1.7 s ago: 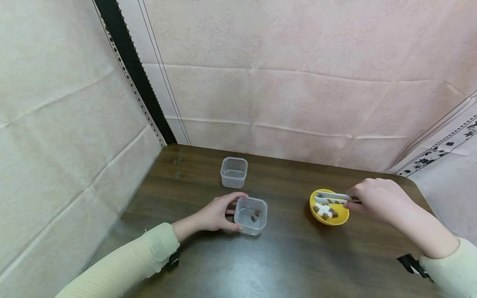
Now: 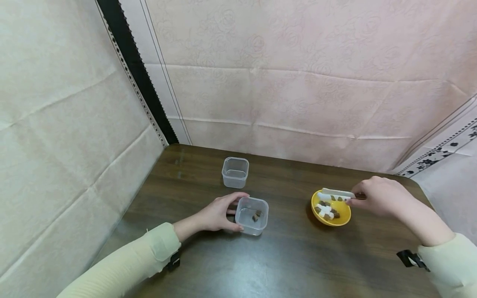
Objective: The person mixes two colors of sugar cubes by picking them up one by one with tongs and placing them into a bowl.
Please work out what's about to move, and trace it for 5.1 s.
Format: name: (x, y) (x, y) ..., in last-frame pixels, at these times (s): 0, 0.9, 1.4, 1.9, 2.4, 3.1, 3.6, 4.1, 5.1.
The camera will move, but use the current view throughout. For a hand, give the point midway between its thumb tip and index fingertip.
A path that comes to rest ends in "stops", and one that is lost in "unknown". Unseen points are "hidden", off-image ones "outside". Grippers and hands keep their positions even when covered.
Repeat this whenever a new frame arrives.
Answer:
white-tipped tongs: (342, 196) (302, 200) (282, 205) (272, 208) (264, 211) (260, 213) (259, 216) (259, 215) (275, 203)
brown sugar cube: (255, 219) (255, 219) (255, 219) (255, 219) hidden hidden hidden (253, 218) (257, 205)
right hand: (348, 204) (311, 208) (293, 211) (282, 212) (271, 210) (267, 209) (265, 211) (266, 210) (286, 207)

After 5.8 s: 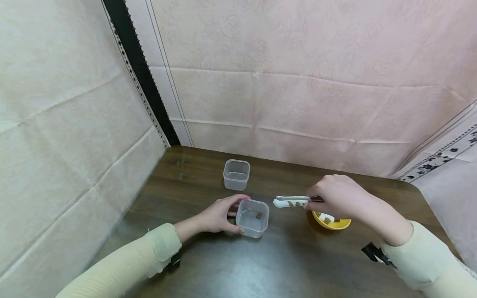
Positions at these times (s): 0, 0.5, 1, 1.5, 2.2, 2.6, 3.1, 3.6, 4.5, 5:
white-tipped tongs: (300, 201) (320, 201) (341, 201) (344, 203) (337, 203) (335, 203) (339, 201) (342, 197) (303, 200) (282, 205)
brown sugar cube: (278, 199) (297, 197) (318, 198) (325, 202) (320, 202) (319, 205) (316, 207) (316, 207) hidden hidden
right hand: (310, 208) (331, 209) (348, 210) (351, 213) (343, 211) (341, 209) (346, 208) (350, 205) (311, 207) (293, 210)

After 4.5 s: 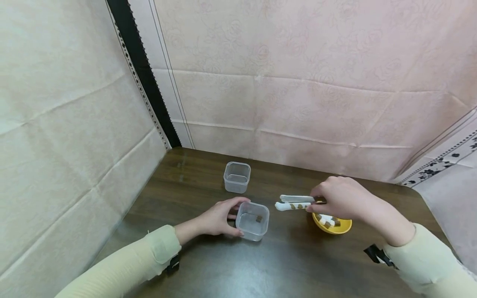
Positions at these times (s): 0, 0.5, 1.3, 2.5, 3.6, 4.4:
white-tipped tongs: (303, 203) (283, 208) (270, 210) (260, 217) stops
right hand: (312, 210) (294, 213) (278, 214) (268, 212) stops

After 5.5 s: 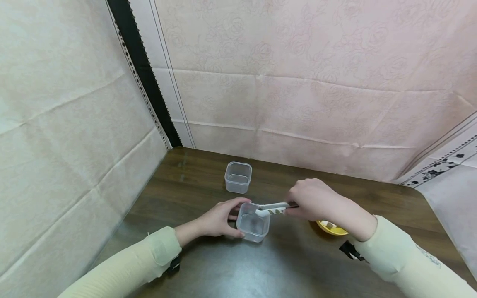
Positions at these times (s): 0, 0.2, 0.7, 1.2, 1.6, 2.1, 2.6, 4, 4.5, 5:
white-tipped tongs: (278, 208) (283, 207) (300, 204) (314, 203) (326, 203) (339, 205) (348, 211) (348, 212) (341, 210) (332, 216)
brown sugar cube: (259, 209) (264, 208) (279, 203) (291, 201) (304, 199) (316, 202) (327, 209) hidden hidden hidden
right hand: (289, 212) (294, 212) (311, 211) (324, 212) (337, 211) (348, 214) (357, 220) (355, 222) (347, 219) (337, 226)

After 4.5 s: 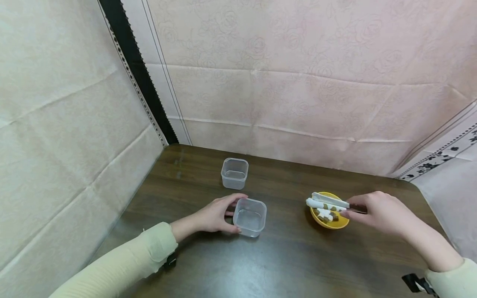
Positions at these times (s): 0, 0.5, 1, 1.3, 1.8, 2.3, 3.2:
white-tipped tongs: (336, 204) (327, 211) (315, 228) (309, 237) (305, 244) (306, 246) (308, 253)
left hand: (243, 213) (243, 214) (238, 212) (233, 211) (226, 213) stops
right hand: (342, 214) (332, 220) (319, 237) (312, 243) (308, 250) (309, 251) (311, 258)

